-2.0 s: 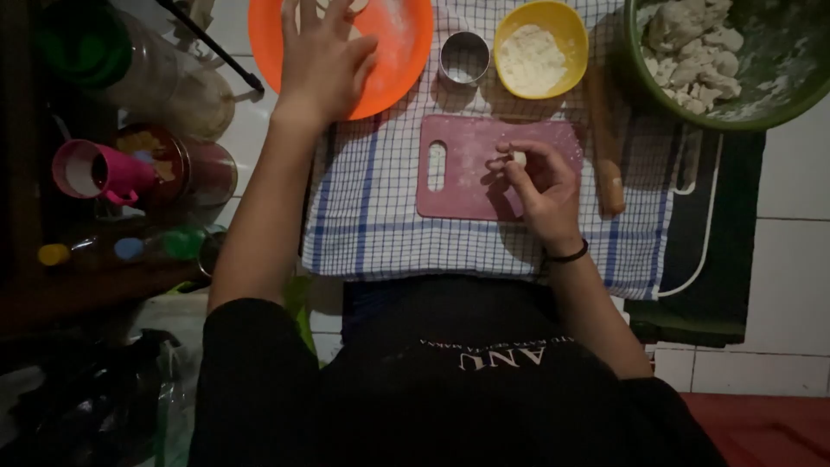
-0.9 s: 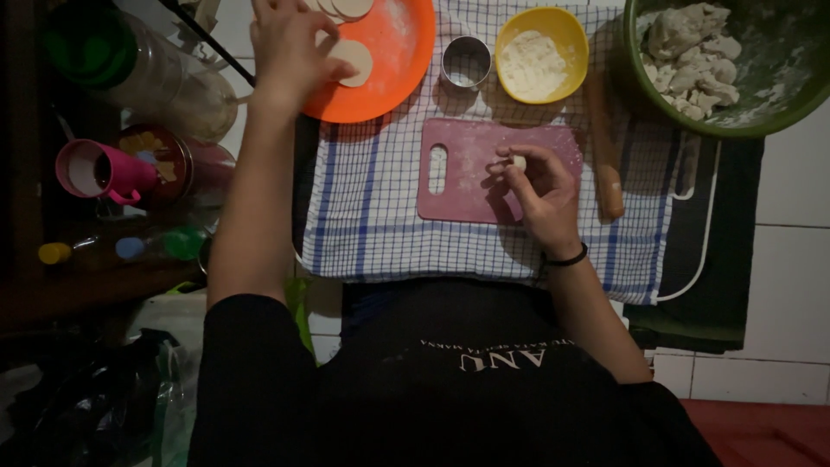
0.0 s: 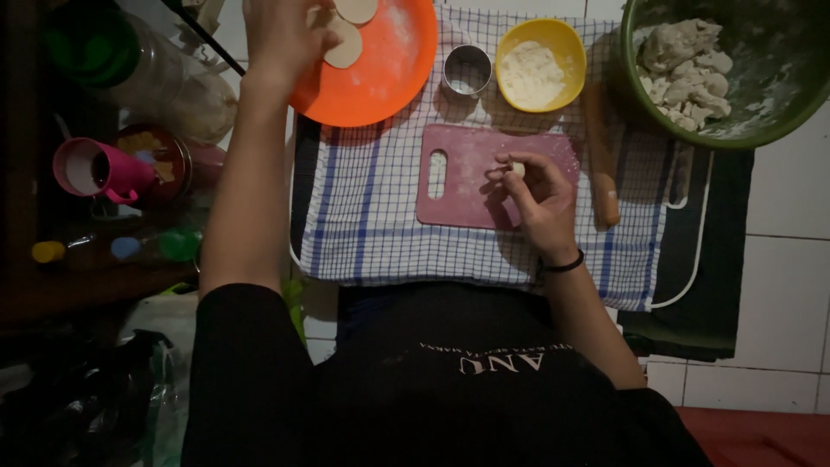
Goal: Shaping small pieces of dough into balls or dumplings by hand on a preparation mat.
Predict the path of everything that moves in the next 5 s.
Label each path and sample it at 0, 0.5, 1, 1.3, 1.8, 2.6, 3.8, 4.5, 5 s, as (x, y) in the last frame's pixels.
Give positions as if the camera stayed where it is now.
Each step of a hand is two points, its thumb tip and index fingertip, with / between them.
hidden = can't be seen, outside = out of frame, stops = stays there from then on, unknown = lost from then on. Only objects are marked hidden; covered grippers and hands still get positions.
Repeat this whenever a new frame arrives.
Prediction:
small dough ball: (516, 170) (516, 169) (517, 169) (518, 173) (531, 162) (534, 168) (519, 164) (530, 174) (536, 155)
left hand: (342, 30)/(325, 2) (338, 29)/(332, 27) (346, 7)/(340, 14) (374, 36)/(369, 30) (523, 161)/(534, 140) (518, 144)/(529, 136) (518, 136)/(535, 141) (521, 132)/(535, 135) (518, 127)/(531, 120)
right hand: (508, 174)/(507, 158) (508, 174)/(507, 158) (509, 173)/(508, 157) (509, 175)/(508, 162) (521, 162)/(524, 145) (528, 163)/(515, 162) (492, 176)/(506, 138) (525, 165)/(512, 151) (537, 159)/(531, 123)

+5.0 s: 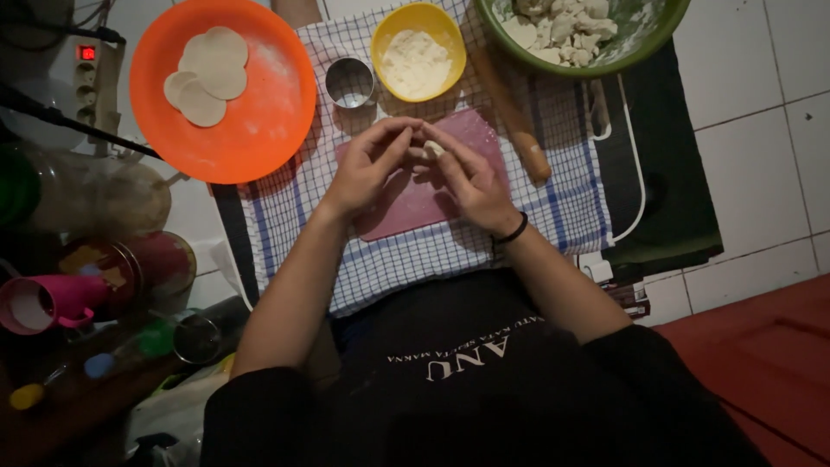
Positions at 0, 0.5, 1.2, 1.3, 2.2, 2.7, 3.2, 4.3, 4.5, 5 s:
small dough ball: (433, 149) (438, 159) (443, 158) (442, 162) (442, 151) (444, 157) (443, 161) (431, 167) (430, 170) (422, 164)
right hand: (436, 153)/(417, 121) (432, 157)/(417, 147) (432, 158)/(418, 151) (431, 159)/(418, 159) (439, 149)/(421, 132) (438, 156)/(418, 127) (437, 163)/(424, 142) (424, 164)/(413, 133) (427, 164)/(412, 155) (423, 169)/(409, 137)

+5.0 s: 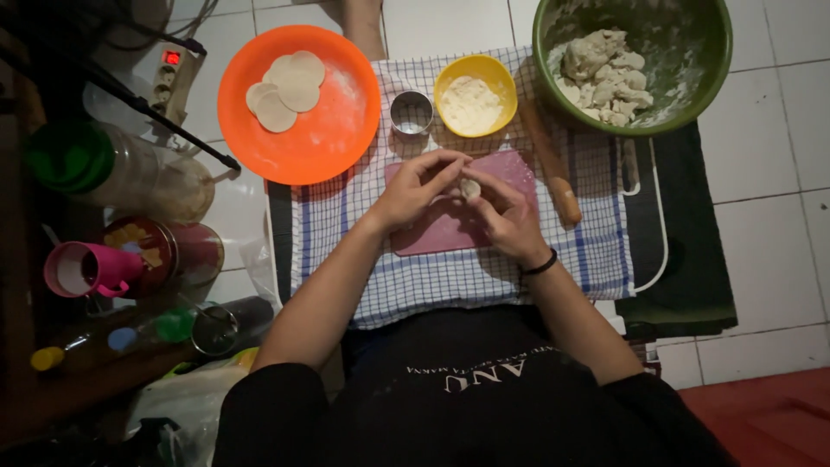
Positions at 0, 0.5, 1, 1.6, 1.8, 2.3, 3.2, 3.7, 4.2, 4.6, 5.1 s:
small dough ball: (469, 188) (482, 184) (484, 193) (480, 185) (481, 182) (488, 186) (482, 188) (486, 186) (486, 191) stops
right hand: (470, 192)/(462, 162) (479, 181)/(469, 164) (479, 188)/(461, 189) (475, 190)/(478, 162) (476, 185)/(474, 165) (494, 182)/(487, 168) (470, 192)/(469, 163) (466, 191)/(469, 163) (472, 187)/(466, 171) (478, 186)/(471, 171) (476, 189)/(463, 182)

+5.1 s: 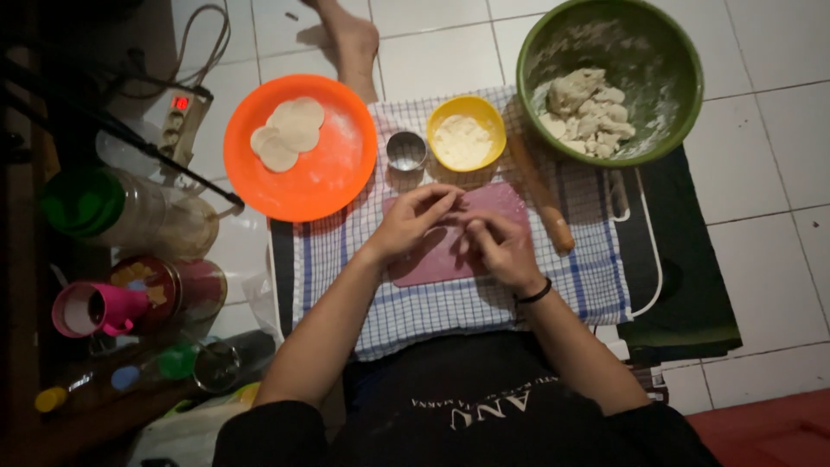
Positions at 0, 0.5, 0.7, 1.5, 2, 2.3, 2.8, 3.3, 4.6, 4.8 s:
right hand: (468, 220)/(455, 214) (467, 224)/(470, 210) (477, 212)/(461, 203) (466, 225)/(469, 188) (461, 220)/(454, 197) (453, 230)/(456, 204) (458, 226)/(449, 212) (461, 222)/(455, 204) (470, 217)/(458, 210) (469, 217)/(456, 196)

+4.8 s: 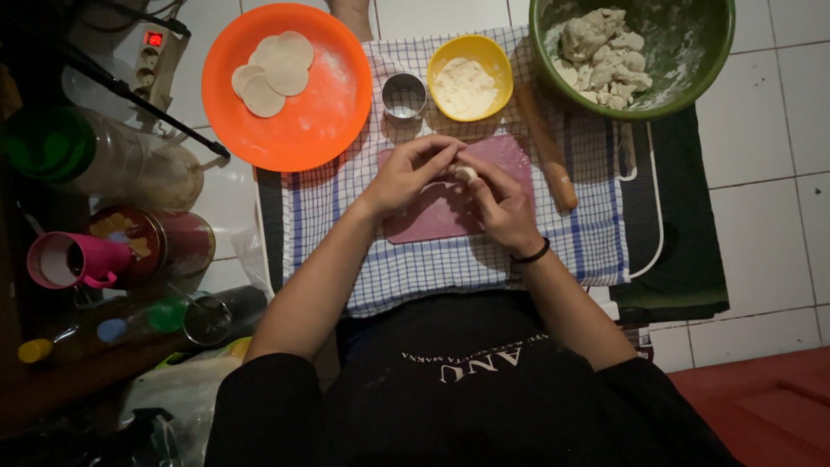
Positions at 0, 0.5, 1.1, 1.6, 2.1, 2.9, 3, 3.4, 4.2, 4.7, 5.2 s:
small dough ball: (467, 174) (470, 182) (464, 178) (465, 183) (461, 180) (465, 180) (464, 183) (469, 168) (461, 171) (459, 186) (450, 185)
left hand: (452, 147)/(463, 140) (452, 146)/(464, 141) (450, 147)/(462, 140) (451, 148)/(463, 141) (453, 150)/(464, 142) (451, 149)/(462, 142) (451, 148)/(462, 142) (453, 148)/(465, 143) (452, 154)/(463, 146) (459, 181)/(457, 161) (460, 201)/(453, 166)
right hand: (470, 175)/(457, 151) (459, 186)/(453, 173) (457, 181)/(453, 163) (463, 179)/(459, 156) (456, 184)/(466, 139) (455, 184)/(454, 156) (459, 180)/(448, 167) (452, 185)/(457, 151) (468, 170)/(456, 148) (449, 187)/(454, 167) (452, 183)/(454, 173)

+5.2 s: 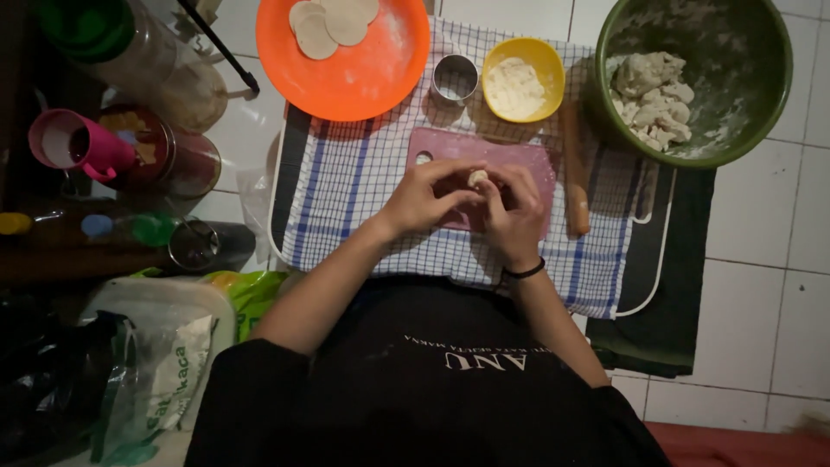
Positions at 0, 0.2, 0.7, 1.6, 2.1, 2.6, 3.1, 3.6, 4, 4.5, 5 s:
flat round dough wrapper: (316, 36) (316, 36) (316, 36) (316, 36) (316, 36) (316, 36) (317, 37) (315, 52) stops
left hand: (483, 197)/(486, 161) (482, 188)/(487, 162) (478, 199)/(486, 172) (352, 102)/(346, 86) (328, 86)/(315, 66) (328, 75)/(315, 57) (321, 48)/(293, 10) (290, 57)/(293, 39) (306, 55)/(294, 44) (304, 39)/(303, 48) (311, 59)/(315, 47)

